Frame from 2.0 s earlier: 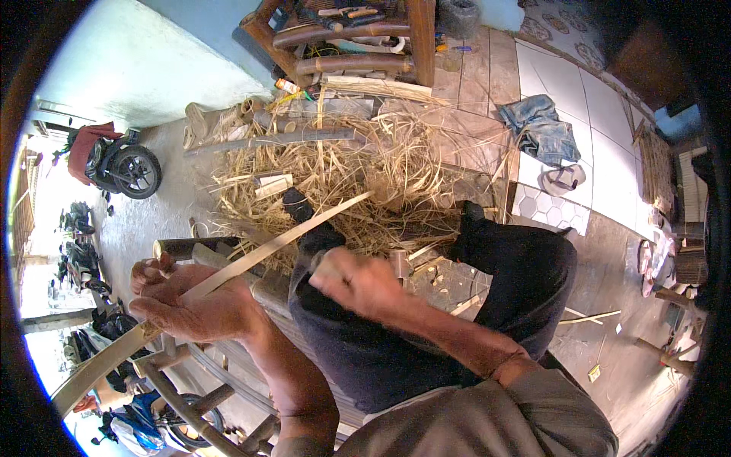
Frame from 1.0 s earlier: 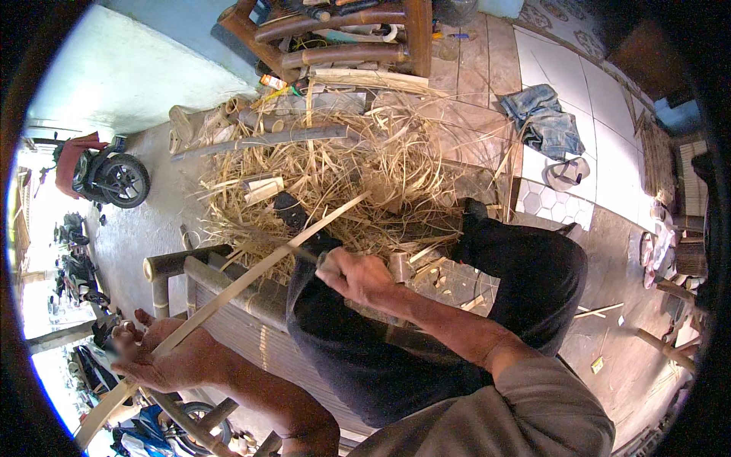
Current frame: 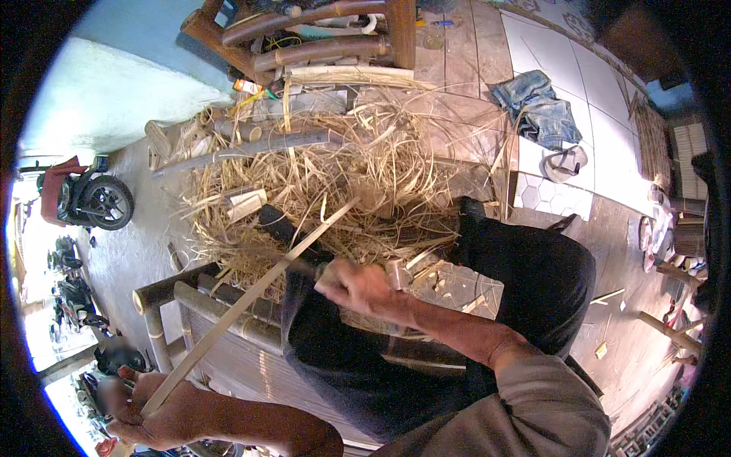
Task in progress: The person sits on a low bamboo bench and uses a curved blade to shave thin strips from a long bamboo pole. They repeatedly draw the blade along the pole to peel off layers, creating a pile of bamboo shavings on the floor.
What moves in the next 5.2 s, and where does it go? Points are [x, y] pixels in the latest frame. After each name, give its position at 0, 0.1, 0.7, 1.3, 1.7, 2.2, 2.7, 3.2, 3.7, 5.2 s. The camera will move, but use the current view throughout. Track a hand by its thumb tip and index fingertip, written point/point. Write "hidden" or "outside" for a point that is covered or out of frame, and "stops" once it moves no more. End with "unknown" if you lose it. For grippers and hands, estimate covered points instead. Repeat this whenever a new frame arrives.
long thin bamboo strip: [226, 320] [224, 323] [228, 316] [233, 301] [231, 307] [228, 304] [171, 327] [179, 376] [175, 343] [187, 352]
curved knife with wooden handle: [297, 265] [307, 270] [319, 239] [345, 224] [368, 237] [362, 233] [381, 217] [213, 324] [300, 254] [263, 321]
left hand: [117, 423]/[112, 399] [114, 421]/[111, 398] [105, 416]/[103, 394] [91, 403]/[92, 405] [99, 405]/[98, 386] [98, 403]/[96, 382] [89, 390]/[107, 363] [119, 418]/[149, 399] [103, 390]/[128, 378] [123, 409]/[148, 380]
right hand: [328, 290]/[335, 268] [334, 275]/[344, 257] [347, 255]/[361, 241] [360, 239]/[371, 233] [375, 246]/[389, 240] [385, 244]/[399, 235] [395, 242]/[410, 238] [282, 353]/[295, 331] [336, 270]/[348, 262] [302, 344]/[317, 325]

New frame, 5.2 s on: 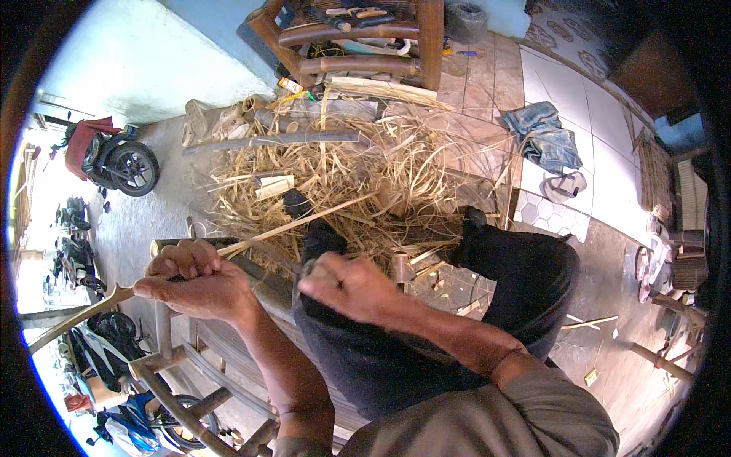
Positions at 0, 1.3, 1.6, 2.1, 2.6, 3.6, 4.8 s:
long thin bamboo strip: [222, 254] [216, 231] [216, 233] [234, 242] [267, 245] [241, 230] [218, 313]
curved knife with wooden handle: [286, 260] [362, 215] [372, 222] [394, 227] [393, 240] [485, 216] [309, 267]
left hand: [134, 294]/[174, 271] [110, 262]/[145, 259] [109, 260]/[143, 260] [126, 277]/[148, 267] [176, 262]/[193, 253] [174, 6]/[228, 36] [120, 370]/[172, 341]
right hand: [316, 284]/[330, 275] [370, 233]/[380, 231] [388, 228]/[403, 231] [400, 234]/[412, 248] [398, 243]/[394, 257] [490, 268]/[489, 260] [303, 306]/[322, 285]

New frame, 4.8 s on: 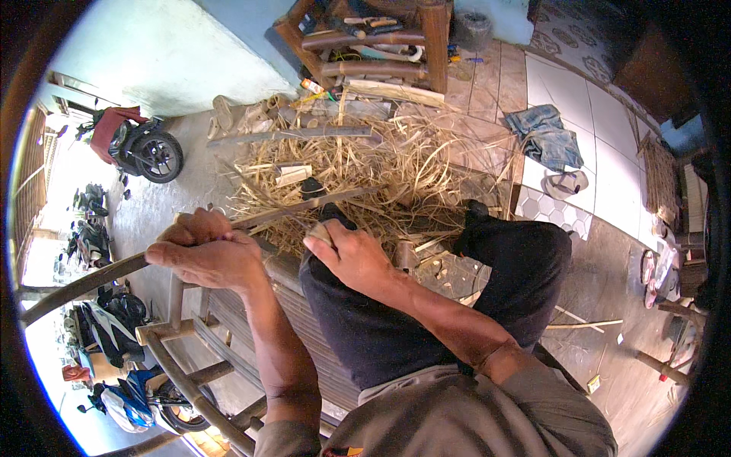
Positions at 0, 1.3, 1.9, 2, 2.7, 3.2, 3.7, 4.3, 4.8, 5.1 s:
long thin bamboo strip: [238, 225] [237, 201] [239, 206] [234, 205] [160, 223] [236, 211] [236, 213] [247, 205] [225, 203] [211, 205]
curved knife with wooden handle: [316, 219] [376, 198] [371, 206] [397, 199] [395, 204] [301, 210] [345, 202] [375, 209] [403, 207] [367, 213]
left hand: [143, 256]/[194, 248] [121, 202]/[143, 213] [121, 201]/[135, 214] [122, 201]/[136, 213] [137, 226]/[167, 219] [164, 233]/[203, 233] [154, 239]/[193, 236] [146, 217]/[177, 223] [132, 229]/[160, 206] [126, 239]/[164, 218]
right hand: [308, 250]/[326, 238] [377, 208]/[389, 211] [395, 217]/[407, 217] [403, 218]/[415, 219] [399, 210]/[412, 208] [315, 234]/[331, 230] [339, 217]/[357, 220] [387, 217]/[399, 221] [405, 217]/[418, 218] [367, 224]/[381, 222]

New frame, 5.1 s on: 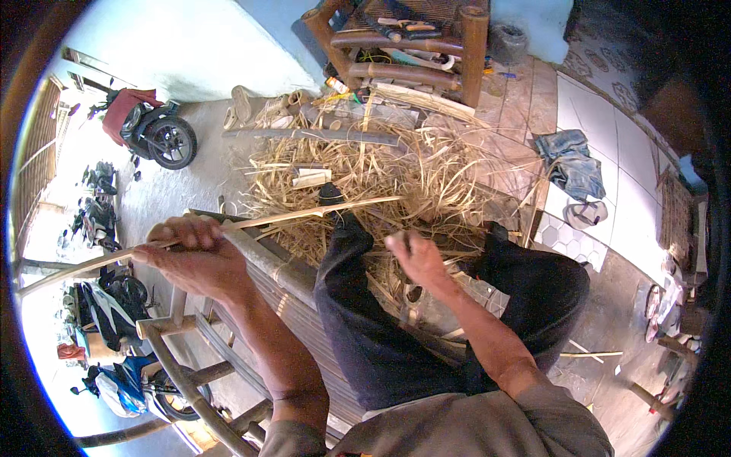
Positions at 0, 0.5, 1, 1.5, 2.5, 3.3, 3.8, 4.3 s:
long thin bamboo strip: [226, 226] [245, 244] [242, 230] [248, 220] [221, 210] [237, 291] [236, 311] [236, 308]
curved knife with wooden handle: [391, 232] [317, 260] [344, 211] [360, 213] [425, 233] [296, 240] [308, 298] [314, 294]
left hand: [128, 261]/[172, 238] [137, 287]/[190, 269] [124, 272]/[172, 262] [117, 243]/[153, 251] [119, 227]/[156, 219] [197, 274]/[185, 249] [116, 344]/[164, 300] [117, 346]/[142, 306]
right hand: [390, 245]/[403, 243] [339, 260]/[354, 256] [344, 242]/[363, 242] [377, 224]/[392, 233] [420, 242]/[434, 237] [335, 290]/[359, 274] [340, 313]/[358, 290] [338, 326]/[352, 301]

